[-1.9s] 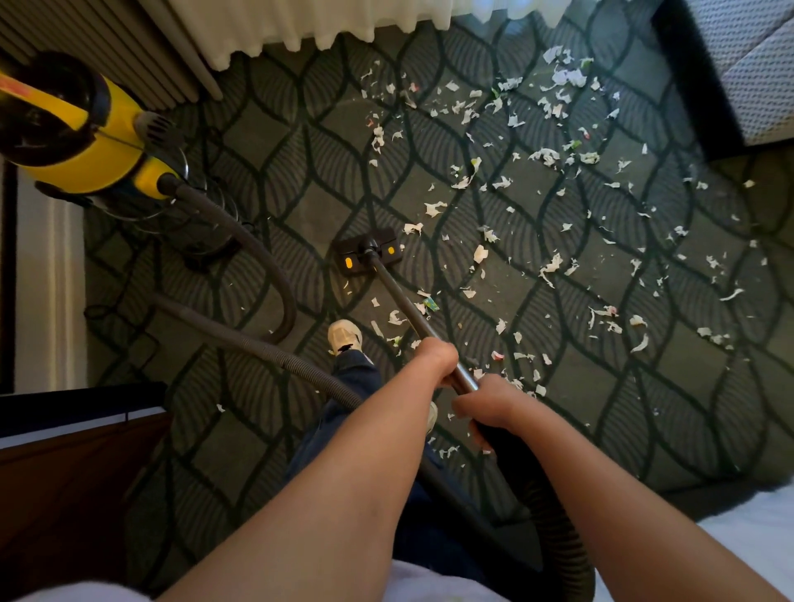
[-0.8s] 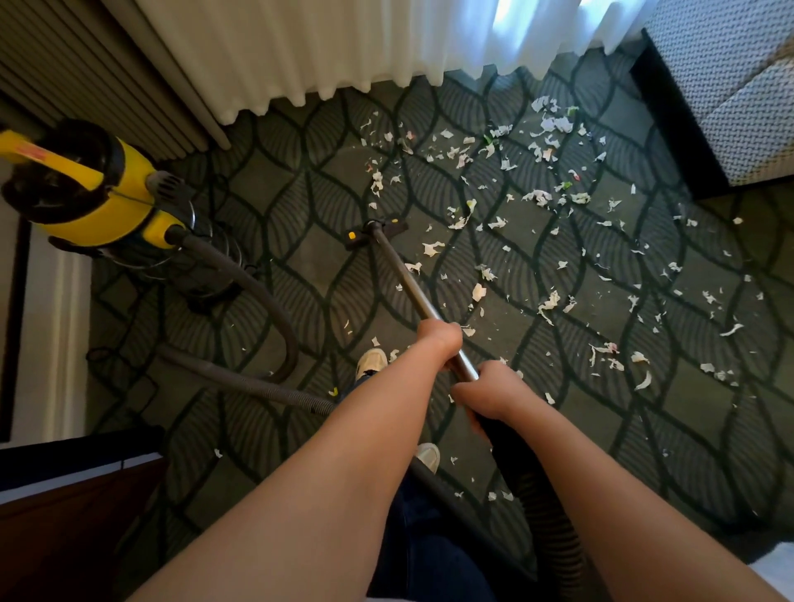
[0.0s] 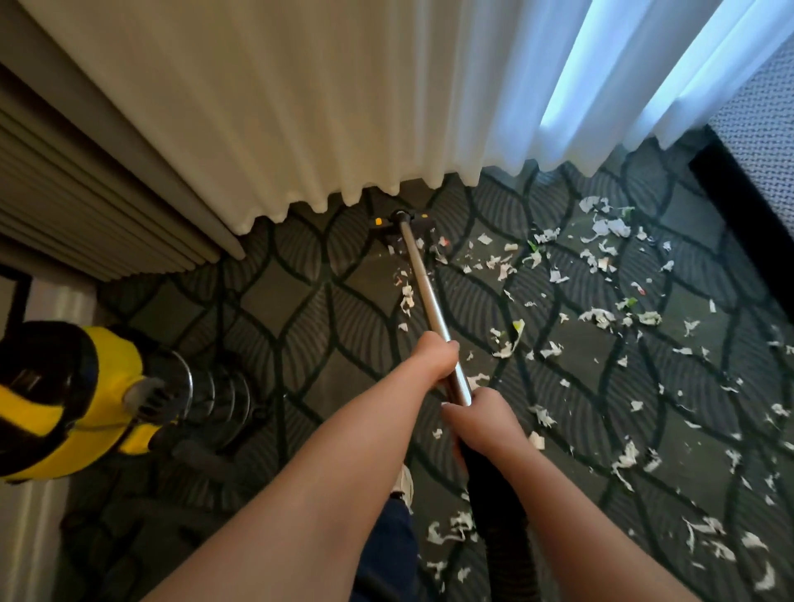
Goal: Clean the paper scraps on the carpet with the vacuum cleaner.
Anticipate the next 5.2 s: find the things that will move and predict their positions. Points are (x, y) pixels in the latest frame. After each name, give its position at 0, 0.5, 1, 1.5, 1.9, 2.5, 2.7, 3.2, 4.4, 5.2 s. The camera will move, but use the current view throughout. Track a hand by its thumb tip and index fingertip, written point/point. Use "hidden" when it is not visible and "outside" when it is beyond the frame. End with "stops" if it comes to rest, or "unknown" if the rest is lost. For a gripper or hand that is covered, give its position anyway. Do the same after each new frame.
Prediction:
vacuum cleaner wand with floor nozzle: (429, 298) (408, 253) (410, 270) (429, 312) (450, 362) (471, 441) (477, 472) (475, 535) (422, 566) outside
left hand: (452, 342)/(439, 343) (423, 287)/(413, 290) (426, 307)/(418, 312) (447, 345)/(437, 348) (469, 397)/(458, 398) (493, 474)/(478, 473) (498, 501)/(482, 498) (494, 560)/(473, 552) outside outside
right hand: (448, 412)/(454, 415) (414, 334)/(421, 336) (416, 352)/(423, 356) (445, 401)/(450, 404) (474, 466)/(478, 474) (502, 571)/(507, 573) outside outside (421, 585)/(417, 594) outside

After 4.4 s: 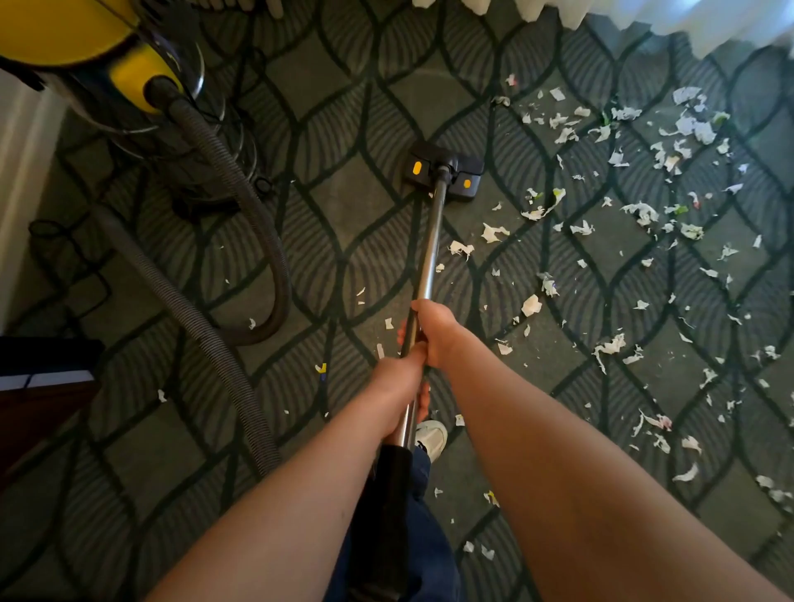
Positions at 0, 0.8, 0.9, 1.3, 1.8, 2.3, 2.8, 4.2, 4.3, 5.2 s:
vacuum cleaner wand with floor nozzle: (427, 279) (383, 341) (377, 350) (368, 378) (384, 357) (524, 184) (628, 26) (576, 105) (573, 116) (545, 209)
left hand: (424, 342)/(431, 376) (368, 430)/(385, 480) (361, 441)/(378, 493) (337, 451)/(363, 521) (339, 459)/(363, 554) (486, 251)/(505, 324) (601, 80)/(619, 136) (568, 158)/(597, 197) (563, 170)/(595, 213) (529, 275)/(550, 327)
right hand: (415, 309)/(408, 315) (368, 373)/(362, 385) (359, 392)/(351, 407) (354, 405)/(340, 422) (358, 404)/(342, 413) (486, 231)/(470, 239) (595, 80)/(583, 93) (552, 156)/(545, 166) (547, 165)/(540, 180) (520, 257)/(516, 267)

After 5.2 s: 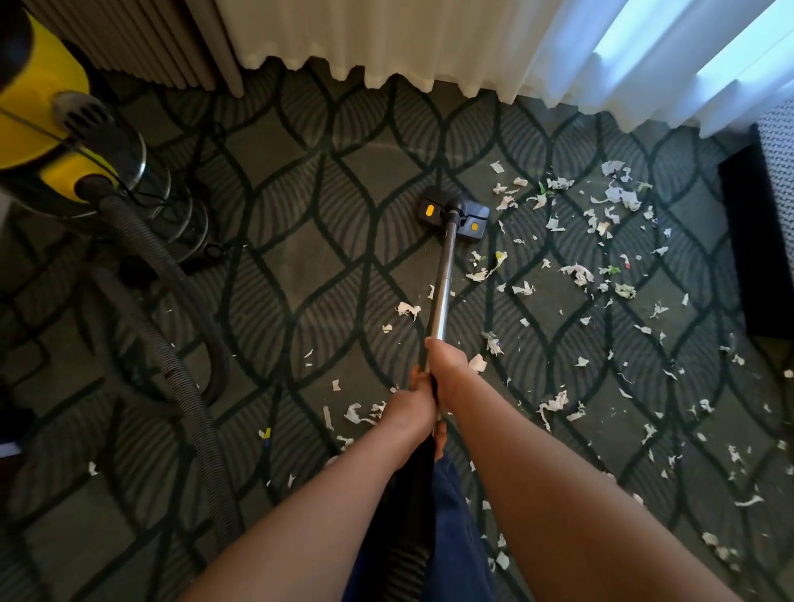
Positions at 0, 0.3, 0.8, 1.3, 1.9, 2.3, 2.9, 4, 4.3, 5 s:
vacuum cleaner wand with floor nozzle: (442, 304) (445, 342) (456, 411) (411, 476) (298, 563) (239, 596) (278, 569) (386, 514) (353, 558) outside
left hand: (424, 369)/(441, 421) (425, 412)/(443, 468) (444, 478)/(465, 537) (384, 548)/outside outside outside outside outside outside outside
right hand: (425, 344)/(420, 355) (428, 385)/(425, 394) (435, 439)/(434, 443) (392, 499)/(387, 507) (280, 576)/(273, 581) outside outside (350, 553)/(339, 560) (317, 601)/outside outside

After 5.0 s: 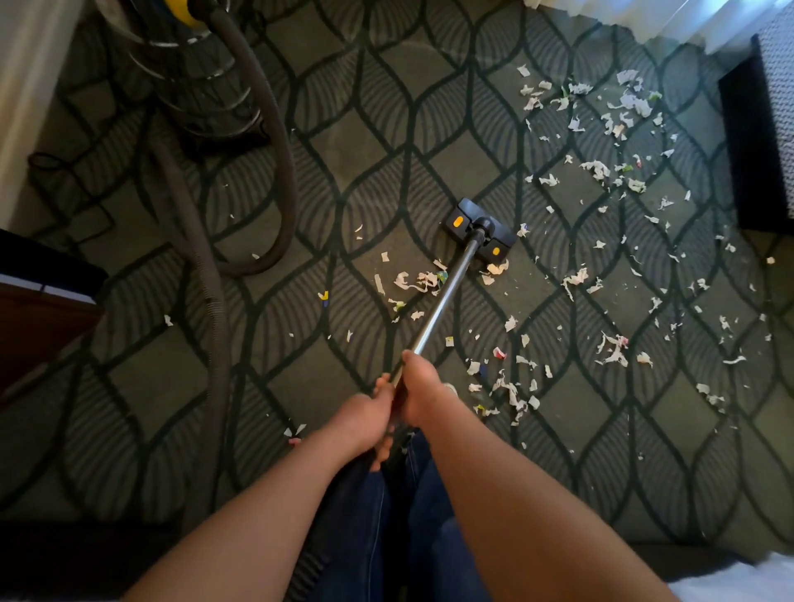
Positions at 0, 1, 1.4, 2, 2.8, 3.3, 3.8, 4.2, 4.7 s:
vacuum cleaner wand with floor nozzle: (435, 317) (510, 252) (592, 143) (630, 27) outside (659, 18) (679, 70) (692, 102) (677, 136)
left hand: (389, 373)/(394, 430) (457, 330)/(464, 363) (550, 210)/(556, 247) (607, 81)/(616, 115) (632, 24)/(610, 24) (662, 49)/(658, 55) (681, 107)/(677, 110) (698, 141)/(700, 136) (687, 175)/(663, 171)
right hand: (398, 353)/(383, 364) (466, 303)/(453, 315) (549, 198)/(542, 208) (609, 69)/(608, 75) (626, 25)/(622, 23) (666, 45)/(650, 45) (685, 112)/(668, 102) (697, 147)/(678, 140) (683, 184)/(668, 197)

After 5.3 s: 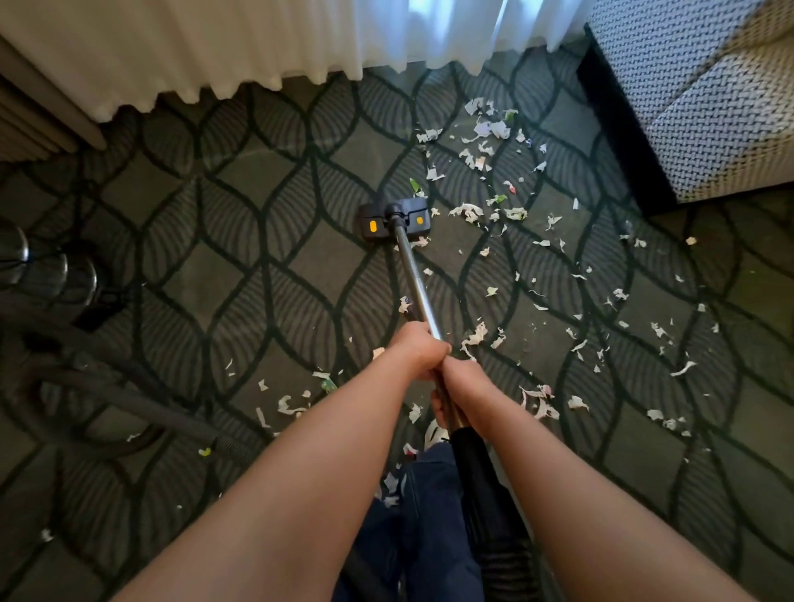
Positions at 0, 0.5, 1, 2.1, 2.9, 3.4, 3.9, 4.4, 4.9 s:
vacuum cleaner wand with floor nozzle: (426, 308) (430, 370) (448, 461) (401, 596) (232, 598) outside outside outside (251, 558)
left hand: (450, 352)/(447, 343) (455, 419)/(451, 409) (471, 512)/(460, 483) outside/(394, 598) outside outside outside outside outside
right hand: (437, 364)/(423, 382) (444, 435)/(428, 455) (463, 535)/(443, 557) outside outside outside outside outside (235, 585)/(243, 576)

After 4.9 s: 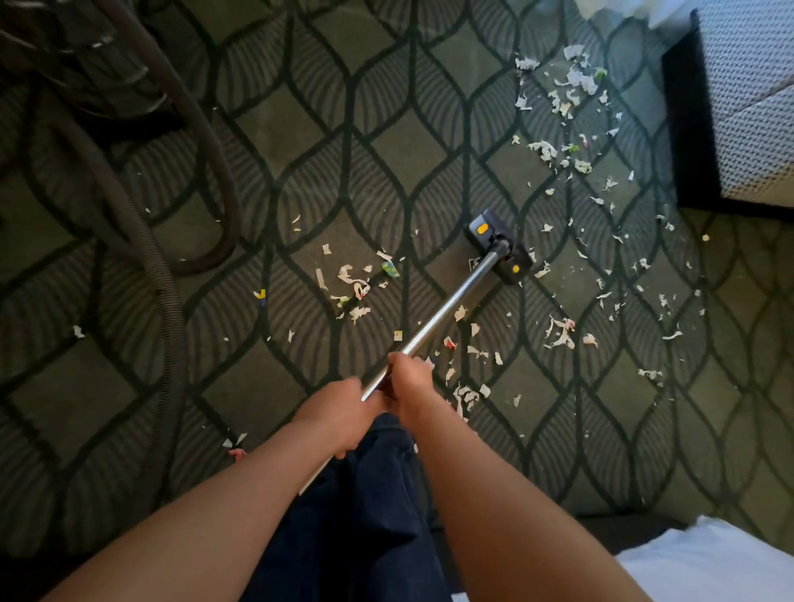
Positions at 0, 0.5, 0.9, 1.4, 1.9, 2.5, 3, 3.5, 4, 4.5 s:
vacuum cleaner wand with floor nozzle: (419, 339) (422, 337) (475, 285) (533, 219) (546, 229) (602, 128) (627, 35) (626, 33) (650, 38) (651, 59)
left hand: (378, 392)/(360, 409) (381, 392)/(369, 411) (433, 339)/(419, 354) (504, 252)/(497, 274) (534, 269)/(510, 284) (585, 195)/(565, 196) (615, 87)/(588, 98) (619, 73)/(608, 72) (639, 77)/(637, 78) (641, 97)/(635, 101)
right hand: (391, 362)/(388, 362) (390, 370)/(389, 369) (440, 313)/(438, 313) (519, 261)/(510, 255) (535, 285)/(514, 302) (563, 214)/(561, 222) (596, 99)/(595, 106) (611, 83)/(615, 87) (645, 83)/(650, 82) (647, 108)/(654, 104)

